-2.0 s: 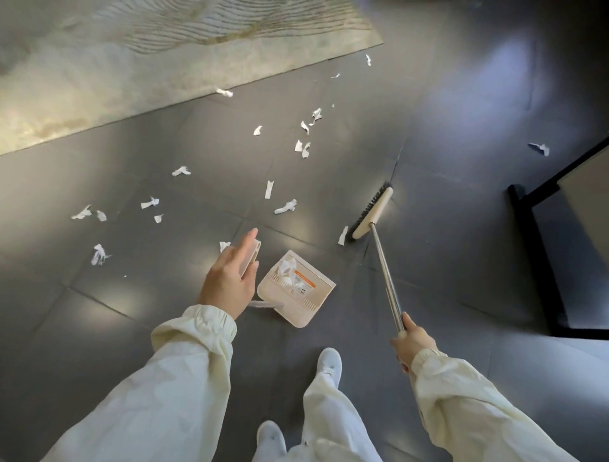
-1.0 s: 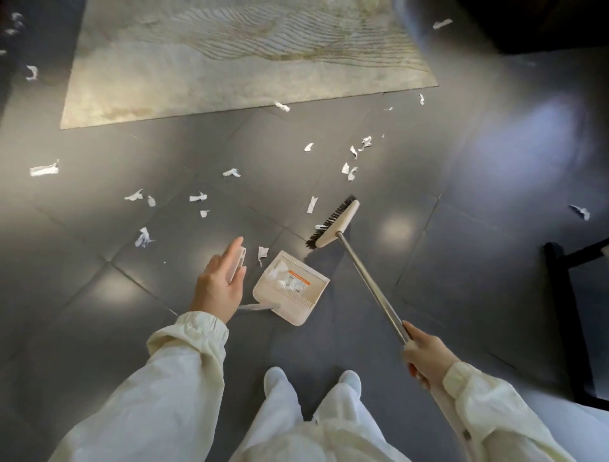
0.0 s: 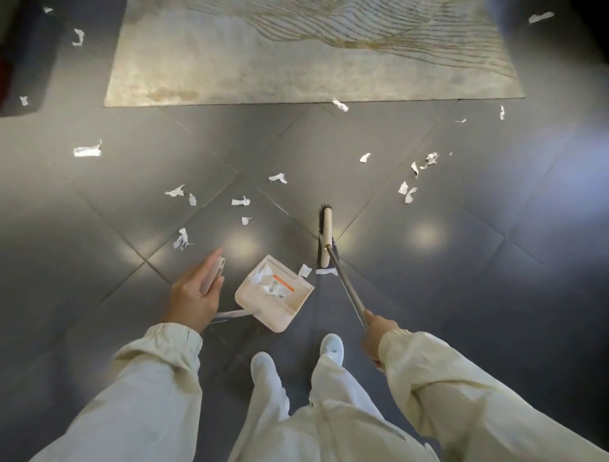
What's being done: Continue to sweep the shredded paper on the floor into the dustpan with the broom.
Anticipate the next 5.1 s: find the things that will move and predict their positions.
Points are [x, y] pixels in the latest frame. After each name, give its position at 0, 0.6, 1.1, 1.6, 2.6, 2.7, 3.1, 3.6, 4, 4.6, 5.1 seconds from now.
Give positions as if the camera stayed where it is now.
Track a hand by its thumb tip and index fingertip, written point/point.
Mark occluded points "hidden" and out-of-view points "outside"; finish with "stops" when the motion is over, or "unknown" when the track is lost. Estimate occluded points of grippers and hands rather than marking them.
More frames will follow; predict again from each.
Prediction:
long-handled beige broom: [339, 270] [280, 300] [240, 282] [213, 265] [271, 140] [266, 150] [234, 177] [197, 166] [159, 168] [122, 167] [82, 230]
long-handled beige dustpan: [272, 294] [234, 312] [191, 307] [173, 299] [200, 195] [202, 187] [198, 188] [178, 215] [121, 244] [60, 230] [34, 265]
crumpled white paper scrap: [182, 239] [182, 239] [182, 239] [182, 239] [182, 239] [182, 239] [182, 239] [182, 239] [182, 239] [182, 239] [182, 254]
left hand: [218, 279]/[219, 250] [190, 273]/[190, 241] [153, 268]/[148, 237] [127, 268]/[121, 239] [145, 197]/[129, 171] [150, 189]/[135, 163] [149, 179]/[134, 153] [123, 216]/[103, 190] [72, 261]/[42, 236] outside outside
right hand: [366, 335]/[362, 311] [328, 385]/[315, 366] [269, 349]/[271, 330] [252, 341]/[253, 325] [306, 173]/[302, 158] [297, 179]/[296, 171] [283, 199]/[267, 194] [257, 198]/[242, 188] [215, 200]/[212, 200] [166, 176]/[169, 181] [131, 233]/[141, 235]

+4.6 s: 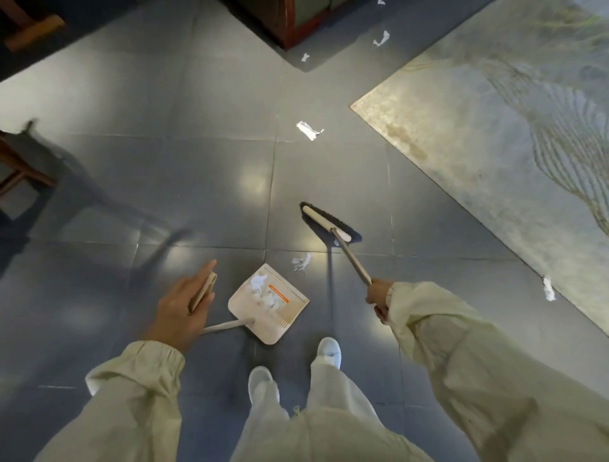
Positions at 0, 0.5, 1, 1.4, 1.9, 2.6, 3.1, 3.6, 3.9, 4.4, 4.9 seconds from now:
long-handled beige broom: [344, 248] [276, 298] [279, 319] [424, 345] outside outside outside outside outside outside outside
long-handled beige dustpan: [267, 305] [226, 314] [246, 316] [387, 339] outside outside outside outside outside outside outside
crumpled white paper scrap: [302, 262] [293, 282] hidden hidden hidden hidden hidden hidden hidden hidden hidden
left hand: [207, 297]/[209, 261] [192, 278]/[194, 247] [221, 280]/[233, 252] [362, 291]/[383, 271] outside outside outside outside outside outside outside
right hand: [371, 298]/[366, 295] [312, 367]/[311, 352] [299, 416]/[294, 378] [411, 428]/[405, 389] outside outside outside outside outside outside outside

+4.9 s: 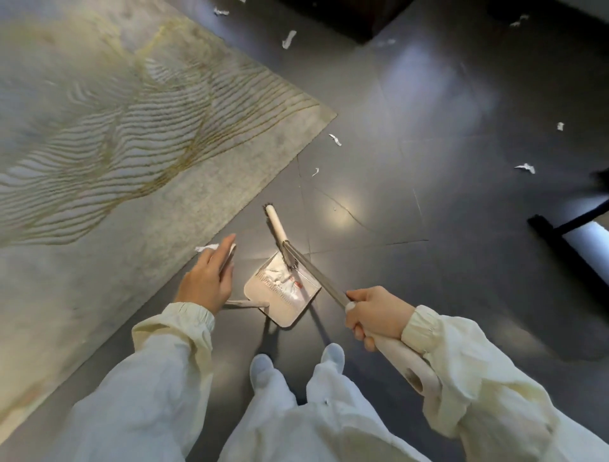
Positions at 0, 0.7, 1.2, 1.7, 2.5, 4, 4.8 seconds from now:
long-handled beige broom: [309, 267] [149, 239] [154, 227] [246, 236] [318, 171] [363, 59] [339, 141]
long-handled beige dustpan: [281, 291] [108, 270] [121, 271] [174, 271] [269, 193] [335, 83] [302, 131]
left hand: [229, 266]/[235, 237] [41, 258]/[29, 235] [51, 262]/[47, 240] [130, 249]/[137, 223] [221, 172]/[226, 150] [299, 59]/[301, 44] [281, 102]/[290, 85]
right hand: [351, 321]/[342, 311] [176, 272]/[182, 268] [189, 270]/[186, 269] [260, 277]/[260, 281] [341, 210]/[335, 207] [393, 73]/[384, 86] [337, 169]/[336, 177]

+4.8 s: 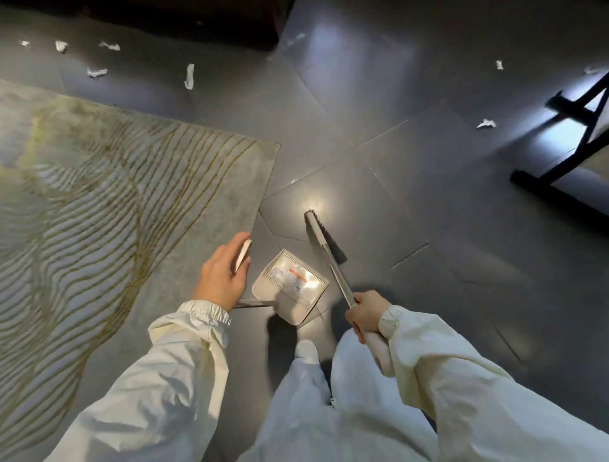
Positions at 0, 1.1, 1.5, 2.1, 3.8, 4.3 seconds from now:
long-handled beige broom: [333, 266] [322, 131] [308, 111] [328, 80] [596, 26] [583, 10]
long-handled beige dustpan: [288, 288] [284, 187] [288, 132] [300, 114] outside outside
left hand: [245, 260]/[247, 234] [232, 179]/[228, 159] [249, 108]/[243, 92] [261, 96]/[259, 80] outside outside
right hand: [350, 313]/[350, 314] [346, 167]/[342, 167] [336, 133]/[335, 140] [361, 98]/[353, 109] [606, 48]/[601, 59] outside/[599, 38]

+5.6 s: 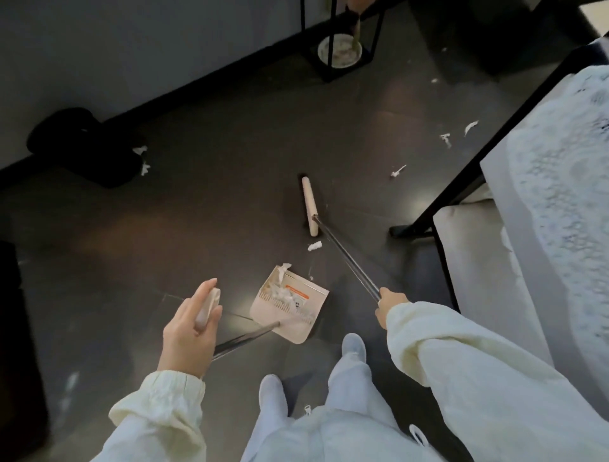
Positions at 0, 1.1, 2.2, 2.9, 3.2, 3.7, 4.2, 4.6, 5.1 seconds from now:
long-handled beige broom: [340, 247] [323, 328] [344, 230] [442, 103] [410, 87] [444, 22] [544, 9] [518, 11] outside
long-handled beige dustpan: [288, 305] [240, 377] [284, 247] [375, 76] [380, 50] [407, 5] outside outside outside
white paper scrap: [283, 271] [212, 374] hidden hidden hidden hidden hidden hidden hidden
left hand: [217, 309]/[217, 283] [211, 340]/[215, 312] [246, 215]/[249, 189] [364, 50]/[377, 30] [393, 9]/outside outside outside outside outside
right hand: [382, 310]/[383, 298] [345, 415]/[355, 397] [366, 315]/[372, 280] [438, 155]/[442, 146] [401, 125]/[409, 125] [435, 68]/[436, 74] [530, 44]/[534, 50] [513, 36]/[509, 47] [552, 4]/[547, 14]

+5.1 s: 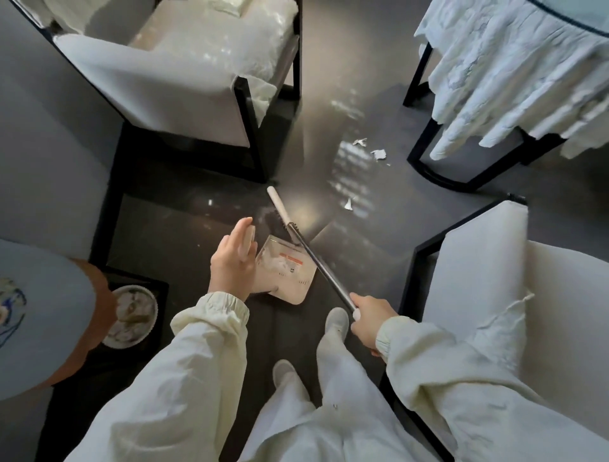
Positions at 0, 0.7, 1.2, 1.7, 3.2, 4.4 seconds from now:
long-handled beige broom: [314, 256] [415, 96] [383, 118] [399, 85] [341, 186] [288, 180]
long-handled beige dustpan: [284, 271] [358, 127] [360, 117] [360, 120] [315, 173] [238, 213]
white paper scrap: [379, 154] [379, 154] [351, 155] [371, 94] [320, 138] hidden
left hand: [251, 242]/[250, 220] [331, 117]/[329, 96] [334, 97]/[332, 80] [325, 117]/[323, 96] [290, 133]/[291, 115] [199, 229]/[187, 201]
right hand: [356, 312]/[349, 296] [435, 132]/[432, 133] [416, 145]/[409, 147] [427, 119]/[421, 116] [373, 223]/[368, 215] [310, 216]/[313, 217]

